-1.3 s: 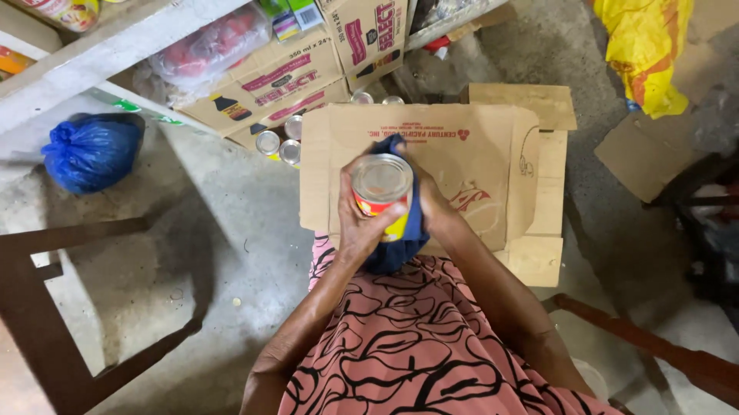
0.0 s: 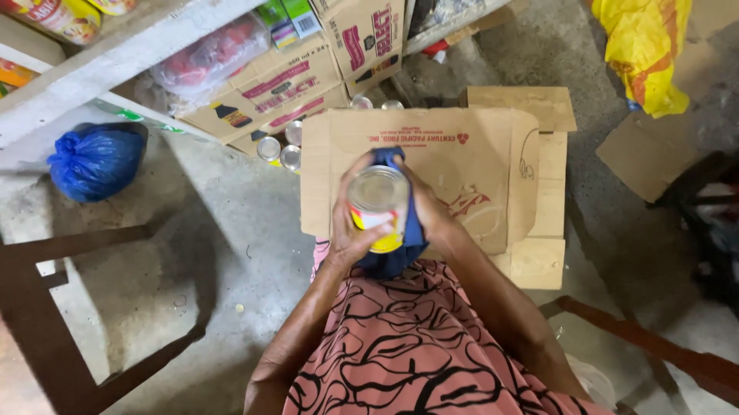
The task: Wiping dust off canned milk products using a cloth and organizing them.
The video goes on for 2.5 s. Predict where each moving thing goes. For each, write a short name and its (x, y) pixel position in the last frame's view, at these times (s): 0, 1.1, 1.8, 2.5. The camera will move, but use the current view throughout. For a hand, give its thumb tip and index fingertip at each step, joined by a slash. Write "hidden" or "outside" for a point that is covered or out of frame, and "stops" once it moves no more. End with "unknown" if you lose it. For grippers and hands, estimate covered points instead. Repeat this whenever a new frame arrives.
yellow and red milk can: (379, 207) (380, 216) (360, 194) (332, 153)
dark blue cloth: (404, 234) (407, 207) (395, 232) (376, 192)
left hand: (397, 224)/(363, 155) (385, 217)/(351, 160) (347, 176)/(319, 144) (289, 139)/(316, 134)
right hand: (396, 154)/(385, 176) (394, 161)/(368, 145) (390, 154)/(386, 157) (348, 222)/(337, 195)

